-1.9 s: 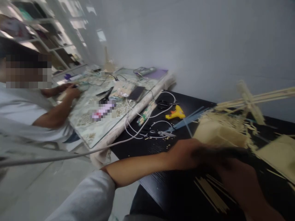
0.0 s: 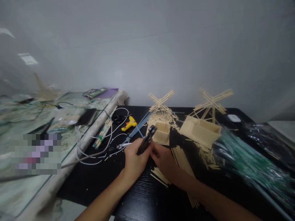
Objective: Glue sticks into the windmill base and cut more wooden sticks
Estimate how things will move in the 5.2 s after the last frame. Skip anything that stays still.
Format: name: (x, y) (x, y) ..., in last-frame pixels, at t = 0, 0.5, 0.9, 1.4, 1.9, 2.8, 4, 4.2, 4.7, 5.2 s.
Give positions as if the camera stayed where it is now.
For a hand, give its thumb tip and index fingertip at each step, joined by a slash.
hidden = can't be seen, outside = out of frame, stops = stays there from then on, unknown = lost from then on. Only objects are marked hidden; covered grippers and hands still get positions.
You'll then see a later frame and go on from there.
black cutting pliers: (147, 140) (150, 139) (144, 139) (138, 133) (139, 136) (141, 142) (140, 145) (141, 142) (148, 142) (150, 148)
long wooden stick: (148, 149) (148, 149) (148, 149) (148, 149) (148, 149) (148, 149) (148, 149) (148, 149) (148, 149) (158, 155)
long wooden stick: hidden hidden hidden (150, 146) (151, 146) (149, 143) (149, 145) (149, 142) (196, 155) (187, 156)
left hand: (151, 144)/(151, 144) (152, 145)/(150, 146) (150, 145)/(149, 145) (151, 145)/(147, 145) (146, 143)/(144, 145) (132, 149)/(134, 137) (121, 151)/(129, 145) (123, 148)/(131, 141) (148, 145)/(148, 143) (149, 149)/(144, 153)
right hand: (151, 150)/(151, 153) (150, 151)/(148, 153) (149, 151)/(148, 154) (148, 152)/(149, 155) (149, 151)/(151, 156) (148, 150)/(150, 155) (148, 151)/(151, 156) (148, 151)/(150, 155) (195, 156)/(193, 155) (157, 156)/(156, 154)

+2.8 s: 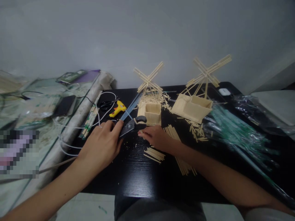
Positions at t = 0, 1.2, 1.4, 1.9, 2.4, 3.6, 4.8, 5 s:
black cutting pliers: (130, 126) (130, 130) (130, 127) (138, 125) (141, 131) (140, 136) stops
long wooden stick: hidden hidden hidden (157, 141) (153, 142) (153, 148) (152, 153) (152, 152)
long wooden stick: (138, 126) (138, 128) (138, 125) (186, 131) (178, 135) stops
left hand: (120, 135)/(121, 122) (109, 138)/(118, 131) (110, 135)/(120, 127) (138, 128)/(138, 127) (139, 132)/(135, 136) (137, 139)/(139, 137) (135, 143)/(141, 139) (135, 142)/(139, 141)
right hand: (139, 134)/(141, 138) (139, 135)/(142, 139) (139, 134)/(141, 138) (186, 133)/(184, 132) (148, 138)/(147, 136) (145, 141)/(146, 144) (147, 146)/(145, 150) (147, 144)/(146, 149)

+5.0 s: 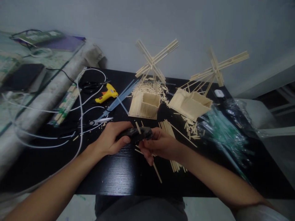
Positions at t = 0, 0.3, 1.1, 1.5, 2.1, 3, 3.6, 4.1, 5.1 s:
black cutting pliers: (135, 133) (136, 127) (137, 128) (136, 127) (137, 123) stops
long wooden stick: (149, 152) (150, 146) (152, 156) (152, 155) (151, 136) (150, 137) (151, 137) (150, 137) (153, 141)
left hand: (130, 139)/(132, 136) (133, 131)/(130, 133) (134, 130)/(126, 138) (134, 129)/(126, 138) (134, 127)/(129, 125) (133, 128)/(131, 126) (134, 127)/(127, 130) (134, 126)/(125, 131) (134, 127)/(123, 133)
right hand: (146, 143)/(143, 149) (144, 140)/(143, 136) (147, 142)/(141, 125) (147, 142)/(141, 125) (143, 133)/(145, 128) (144, 132)/(145, 133) (144, 131)/(144, 130) (143, 130)/(144, 129) (147, 135)/(141, 119)

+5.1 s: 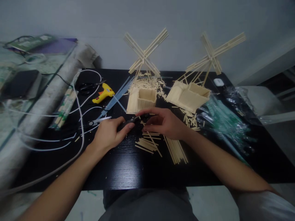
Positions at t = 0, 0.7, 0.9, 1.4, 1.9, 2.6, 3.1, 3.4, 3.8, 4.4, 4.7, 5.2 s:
black cutting pliers: (134, 120) (128, 111) (128, 111) (129, 111) (130, 114) (134, 118) (135, 118) (135, 118) (135, 119) (135, 118) (135, 119) (125, 109)
long wooden stick: (151, 136) (155, 133) (158, 133) (160, 134) (154, 136) (150, 136) (151, 139) (152, 139) (153, 139) (154, 139) (154, 139) (153, 134)
left hand: (131, 124)/(122, 131) (125, 113)/(119, 127) (125, 113)/(119, 126) (127, 114)/(120, 127) (128, 116)/(121, 127) (131, 121)/(126, 119) (132, 122)/(125, 119) (132, 122)/(126, 118) (132, 122)/(125, 120) (132, 122)/(126, 119) (132, 123)/(126, 122) (120, 108)/(127, 124)
right hand: (144, 130)/(136, 116) (149, 123)/(141, 110) (153, 124)/(143, 115) (154, 125)/(145, 118) (146, 128)/(143, 117) (144, 127)/(140, 119) (143, 127)/(141, 121) (144, 126)/(141, 120) (144, 127)/(141, 121) (144, 127)/(141, 121) (145, 128)/(141, 121) (147, 121)/(143, 111)

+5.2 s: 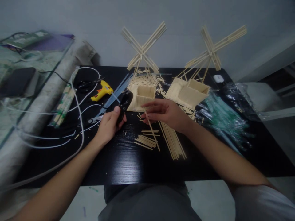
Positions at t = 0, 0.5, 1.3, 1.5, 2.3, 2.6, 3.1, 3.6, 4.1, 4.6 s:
black cutting pliers: (124, 106) (127, 108) (116, 102) (115, 102) (114, 102) (124, 108) (131, 115) (128, 112) (130, 112) (135, 116)
long wooden stick: (152, 130) (154, 110) (149, 104) (148, 105) (133, 128) (136, 143) (133, 142) stops
long wooden stick: hidden hidden hidden hidden hidden hidden hidden (157, 115) (145, 115) (144, 120)
left hand: (119, 105)/(126, 121) (126, 113)/(132, 123) (129, 114)/(129, 117) (128, 114)/(127, 118) (127, 114)/(123, 117) (131, 122)/(128, 124) (127, 122)/(125, 124) (128, 117)/(122, 124) (129, 118)/(126, 114) (133, 120)/(129, 114)
right hand: (146, 117)/(142, 107) (159, 96)/(166, 89) (160, 95)/(171, 91) (158, 99)/(168, 95) (158, 120)/(157, 117) (160, 119)/(157, 118) (159, 120)/(158, 116) (158, 116)/(156, 117) (142, 113)/(141, 116) (139, 116)/(144, 115)

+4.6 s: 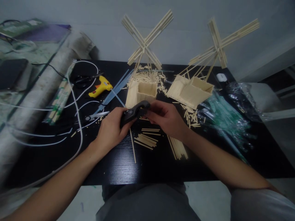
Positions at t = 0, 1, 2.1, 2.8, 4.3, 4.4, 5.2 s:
left hand: (133, 119)/(129, 112) (134, 120)/(130, 116) (128, 122)/(127, 120) (126, 124)/(128, 123) (126, 123)/(128, 121) (126, 123)/(128, 121) (125, 124)/(127, 123)
right hand: (141, 114)/(145, 113) (142, 113)/(144, 116) (142, 115)/(145, 119) (143, 117)/(144, 122) (142, 120)/(142, 119) (141, 120)/(142, 117) (142, 119)/(146, 122)

